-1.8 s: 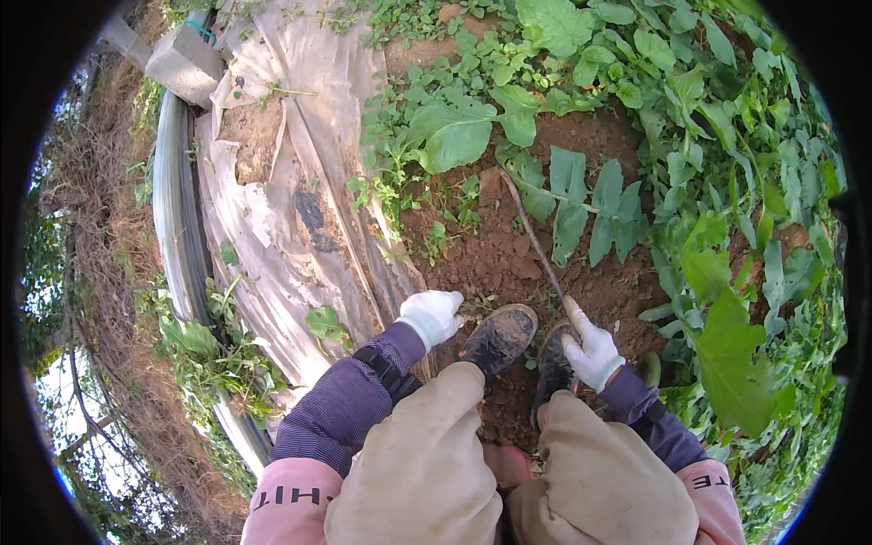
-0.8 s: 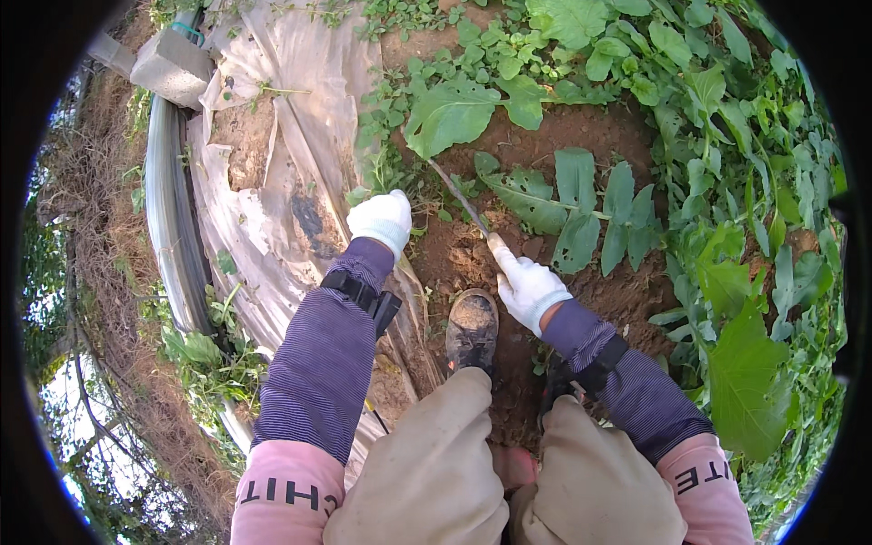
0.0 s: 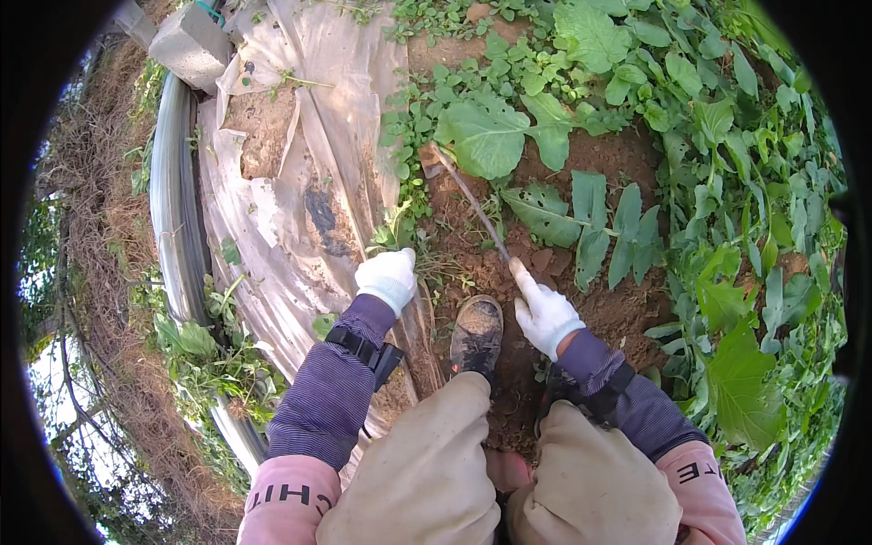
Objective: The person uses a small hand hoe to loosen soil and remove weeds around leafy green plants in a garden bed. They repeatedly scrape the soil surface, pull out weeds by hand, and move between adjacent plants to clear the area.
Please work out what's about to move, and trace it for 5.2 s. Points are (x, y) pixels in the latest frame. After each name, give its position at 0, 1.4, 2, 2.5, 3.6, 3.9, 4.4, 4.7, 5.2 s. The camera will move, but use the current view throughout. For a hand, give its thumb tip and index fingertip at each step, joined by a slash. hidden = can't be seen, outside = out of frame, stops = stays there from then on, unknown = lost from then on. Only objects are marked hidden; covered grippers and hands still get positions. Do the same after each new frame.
small metal hand hoe: (482, 218) (462, 253) (469, 230) (462, 175) (484, 239) (518, 207) (523, 228) (521, 224) (546, 216)
bunch of green weeds: (406, 221) (406, 221) (406, 221) (406, 221) (431, 200) (475, 244) (475, 244) (472, 245) (465, 195)
left hand: (407, 274)/(402, 265) (407, 275)/(391, 255) (407, 273)/(393, 254) (408, 271)/(394, 254) (459, 241)/(432, 187) (439, 277)/(439, 268) (408, 240)/(415, 230) (479, 283)/(499, 245) (474, 213)/(464, 196)
right hand: (520, 302)/(515, 258) (509, 333)/(501, 290) (512, 322)/(505, 276) (492, 257)/(489, 210) (525, 340)/(525, 290) (547, 313)/(552, 263) (551, 329)/(556, 283) (548, 327)/(554, 281) (557, 312)/(569, 268)

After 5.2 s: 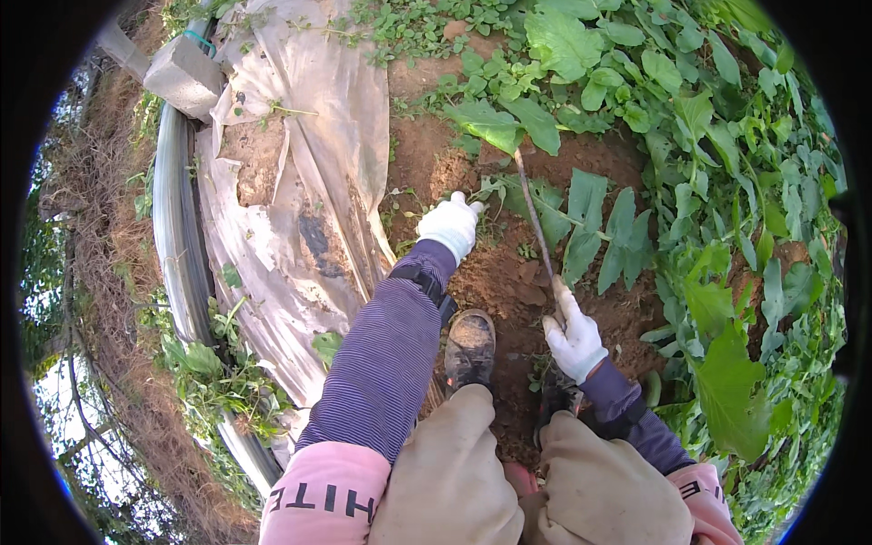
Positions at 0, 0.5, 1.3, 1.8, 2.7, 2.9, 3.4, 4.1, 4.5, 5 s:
small metal hand hoe: (535, 228) (533, 241) (533, 237) (483, 234) (429, 208) (423, 140) (455, 202) (471, 183) (497, 136) (485, 74)
bunch of green weeds: (456, 211) (440, 255) (154, 233) hidden hidden hidden hidden hidden hidden hidden
left hand: (468, 228)/(458, 211) (425, 281)/(427, 256) (158, 258)/(129, 256) (484, 301)/(488, 297) (426, 264)/(416, 236) (434, 193)/(425, 166) (437, 270)/(435, 242) (456, 240)/(451, 216) (496, 188)/(486, 171) (493, 124)/(488, 109)
right hand: (550, 321)/(560, 277) (546, 329)/(555, 288) (541, 327)/(550, 284) (491, 318)/(497, 282) (550, 325)/(543, 309) (552, 326)/(544, 314) (550, 325)/(542, 314) stops

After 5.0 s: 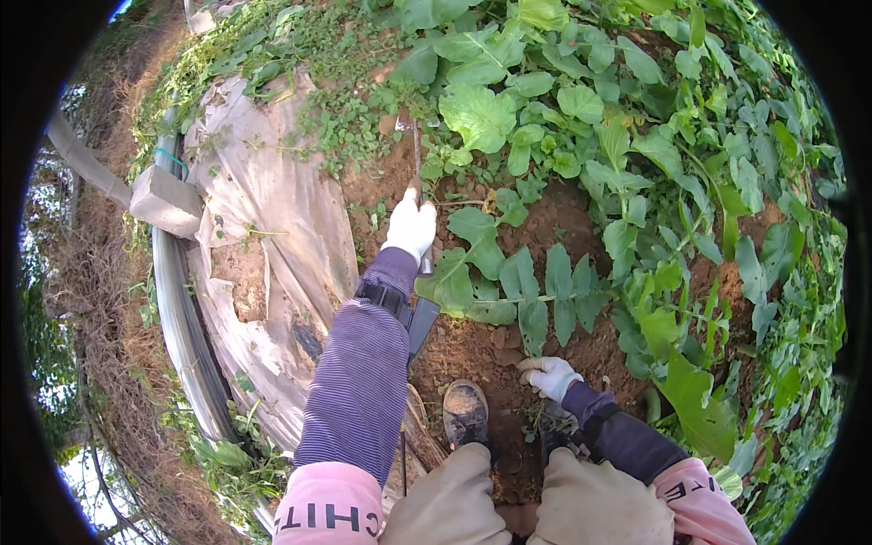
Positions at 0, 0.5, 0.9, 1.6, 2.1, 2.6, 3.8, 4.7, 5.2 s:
small metal hand hoe: (417, 166) (458, 257) (442, 325) (377, 302) (436, 301) (475, 245) (401, 303) (481, 266) (515, 277)
pale plastic ground sheet: (283, 307) (283, 307) (283, 307) (283, 307) (283, 307) (283, 307) (276, 316) (273, 242) (273, 242)
small handful of weeds: hidden (399, 308) (399, 308) (399, 308) (399, 308) (427, 316) hidden (370, 296) (242, 420)
left hand: (434, 212)/(428, 198) (438, 314)/(437, 286) (426, 382)/(422, 353) (392, 367)/(387, 347) (453, 382)/(452, 355) (428, 319)/(430, 309) (349, 321)/(340, 311) (372, 310)/(369, 298) (280, 440)/(270, 426)
right hand: (529, 377)/(521, 369) (528, 376)/(521, 369) (529, 374)/(521, 366) (528, 375)/(521, 367) (460, 389)/(462, 347) (506, 358)/(506, 320) (447, 358)/(437, 335) (513, 366)/(514, 317) (545, 375)/(552, 319)

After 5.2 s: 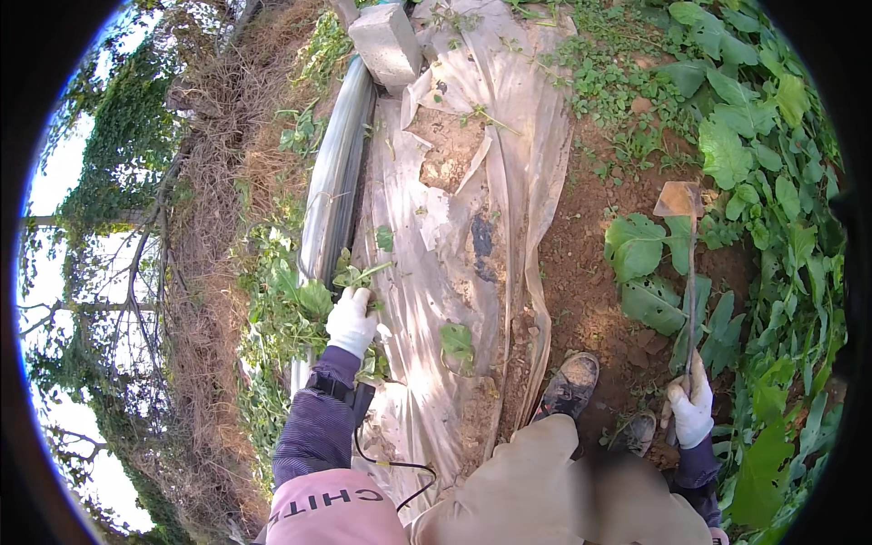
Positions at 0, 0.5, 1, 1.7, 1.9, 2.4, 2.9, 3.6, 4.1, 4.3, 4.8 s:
small metal hand hoe: (691, 293) (720, 331) (727, 378) (688, 283) (700, 273) (754, 260) (718, 277) (712, 250) (784, 141) hidden (513, 1)
small handful of weeds: (354, 277) (275, 317) hidden hidden hidden hidden hidden hidden hidden hidden hidden
left hand: (379, 315)/(377, 297) (281, 350)/(281, 343) (346, 363)/(339, 351) (501, 225)/(502, 216) (453, 239)/(455, 231) (461, 262)/(463, 252) (499, 360)/(503, 349) (548, 332)/(550, 318) (385, 103)/(395, 103) outside (495, 69)/(494, 48)
right hand: (672, 388)/(692, 347) (691, 443)/(717, 394) (690, 483)/(714, 448) (708, 374)/(703, 347) (726, 354)/(722, 330) (746, 359)/(751, 333) (733, 367)/(736, 334) (729, 334)/(726, 306) (789, 268)/(791, 228) unknown

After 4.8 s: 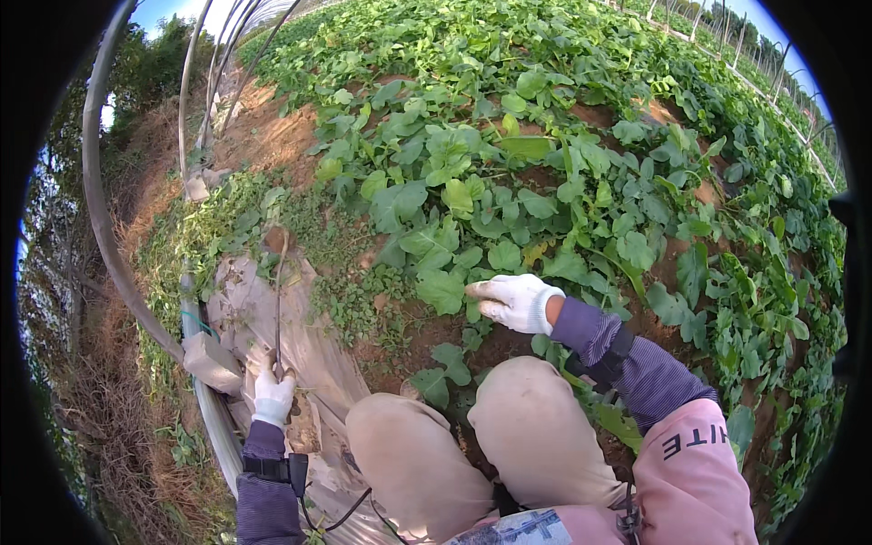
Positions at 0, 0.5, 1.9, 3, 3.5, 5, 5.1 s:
small metal hand hoe: (278, 313) (416, 299) (412, 329) (428, 307) (414, 306) (394, 278) (397, 286)
left hand: (296, 370)/(287, 353) (414, 345)/(408, 335) (406, 376)/(400, 362) (432, 338)/(424, 329) (414, 359)/(409, 345) (399, 312)/(395, 308) (397, 311)/(393, 308)
right hand: (484, 308)/(471, 291) (513, 341)/(507, 334) (497, 256)/(511, 242) (507, 260)/(520, 248) (506, 261)/(518, 249) (510, 268)/(521, 251) (509, 268)/(521, 251)

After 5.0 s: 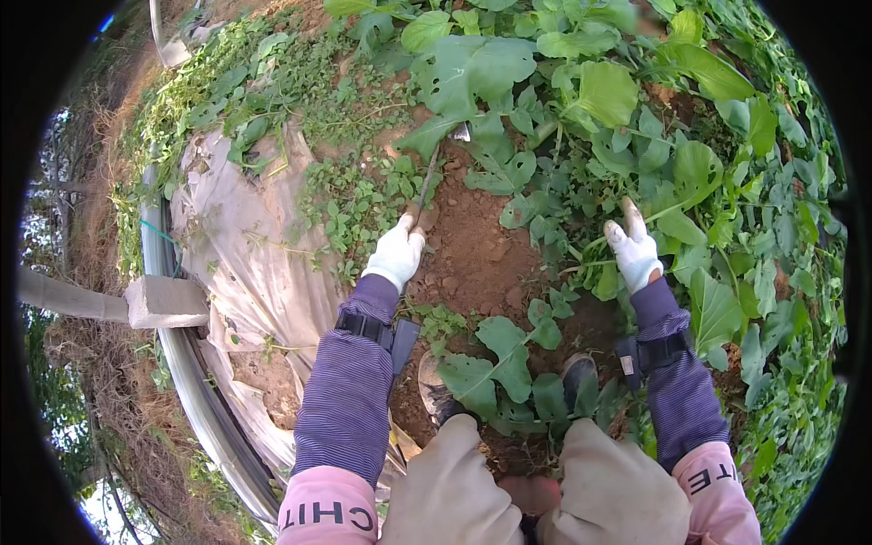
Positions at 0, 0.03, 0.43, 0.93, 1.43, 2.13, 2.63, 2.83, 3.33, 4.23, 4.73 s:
small metal hand hoe: (426, 184) (429, 195) (430, 321) (411, 247) (405, 284) (454, 305) (384, 242) (391, 320) (389, 252) (371, 283) (371, 283)
leafy weed sprigs: (439, 323) (439, 323) (439, 323) (439, 323) (439, 323) (439, 323) (439, 323) (439, 323) (439, 323) (455, 316) (450, 287)
left hand: (427, 242)/(420, 230) (422, 239)/(416, 228) (408, 403)/(403, 378) (412, 306)/(400, 292) (398, 351)/(393, 341) (433, 376)/(428, 358) (371, 336)/(369, 322) (371, 385)/(366, 357) (388, 326)/(387, 282) (436, 331)/(461, 311) (429, 327)/(443, 293)

